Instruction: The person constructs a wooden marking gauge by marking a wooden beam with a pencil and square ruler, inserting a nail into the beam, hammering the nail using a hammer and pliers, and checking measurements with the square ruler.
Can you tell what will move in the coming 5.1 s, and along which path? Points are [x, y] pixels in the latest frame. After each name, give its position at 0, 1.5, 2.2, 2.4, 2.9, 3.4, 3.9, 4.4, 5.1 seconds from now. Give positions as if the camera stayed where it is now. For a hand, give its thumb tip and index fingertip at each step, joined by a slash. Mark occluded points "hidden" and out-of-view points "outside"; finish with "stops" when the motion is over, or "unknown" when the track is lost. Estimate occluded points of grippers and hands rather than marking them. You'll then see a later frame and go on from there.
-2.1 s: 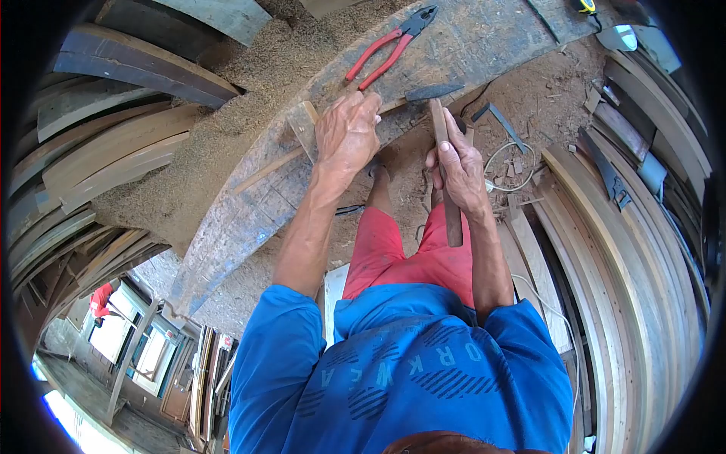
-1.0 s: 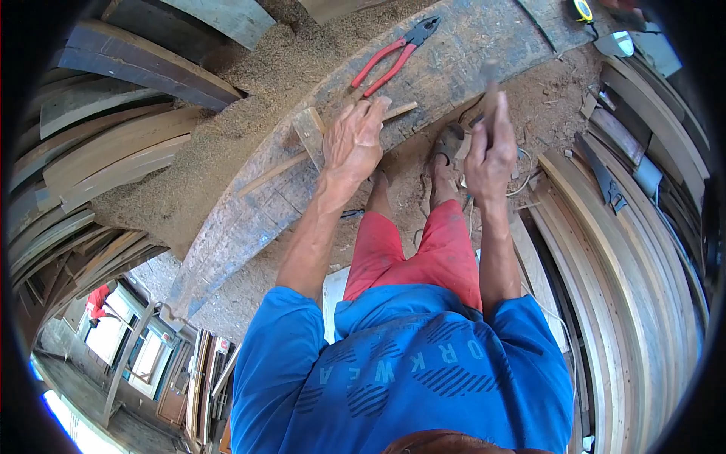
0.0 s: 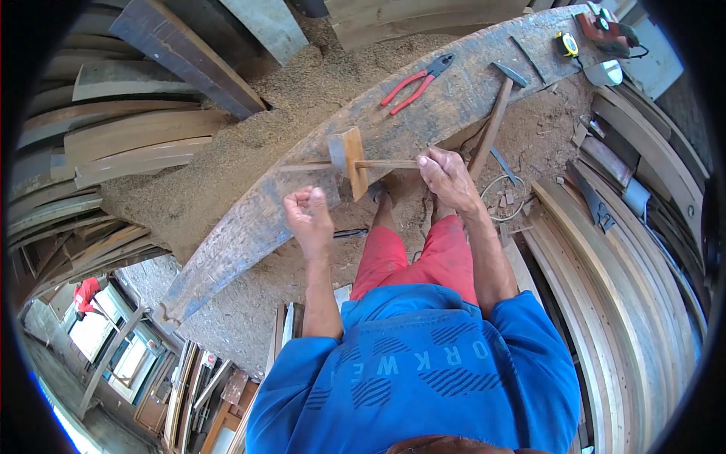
wooden marking gauge (beam through block): [351, 165] [252, 257] [211, 281] [200, 292] [193, 291] [209, 256] [301, 183] [300, 191] [302, 185]
metal square ruler with dark handle: [501, 162] [501, 162] [501, 162] [501, 162] [501, 162] [501, 162] [501, 162] [501, 162] [477, 163]
left hand: [324, 191]/[311, 188] [206, 255]/[237, 197] [176, 265]/[216, 242] [165, 272]/[205, 255] [159, 266]/[200, 250] [173, 250]/[211, 233] [275, 172]/[305, 168] [286, 179]/[296, 168] [283, 175]/[303, 167]
right hand: [422, 160]/[428, 176] [386, 258]/[387, 249] [336, 286]/[329, 273] [343, 297]/[316, 281] [332, 301]/[307, 264] [488, 185]/[479, 166] [508, 213]/[504, 215] [485, 153]/[487, 157] [479, 168]/[481, 171]

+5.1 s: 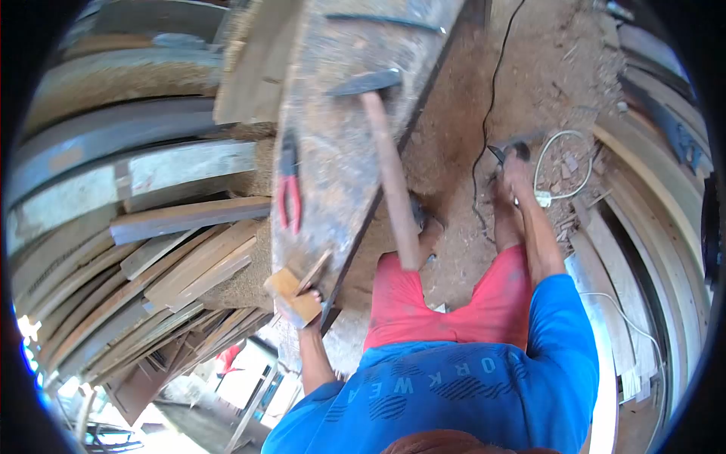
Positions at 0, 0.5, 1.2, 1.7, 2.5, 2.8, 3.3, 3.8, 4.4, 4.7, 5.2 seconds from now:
hammer with wooden handle: [389, 162] [389, 162] [389, 162] [389, 162] [389, 162] [389, 162] [389, 162] [389, 162] [389, 162] [389, 162] [411, 157]
wooden marking gauge (beam through block): [294, 296] [234, 382] [223, 421] [216, 420] [211, 415] [212, 413] [212, 411] [213, 406] [262, 332] [287, 311] [257, 335]
metal square ruler with dark handle: [505, 148] outside [260, 449] [245, 444] [238, 429] [237, 428] [234, 430] [228, 422] [261, 279] [261, 262] [260, 263]
left hand: [273, 298]/[290, 279] [205, 380]/[231, 375] [203, 418]/[217, 421] [197, 418]/[209, 420] [193, 415]/[206, 413] [194, 413]/[206, 412] [194, 411]/[205, 409] [196, 405]/[207, 403] [245, 335]/[259, 326] [275, 318]/[284, 308] [268, 336]/[258, 333]

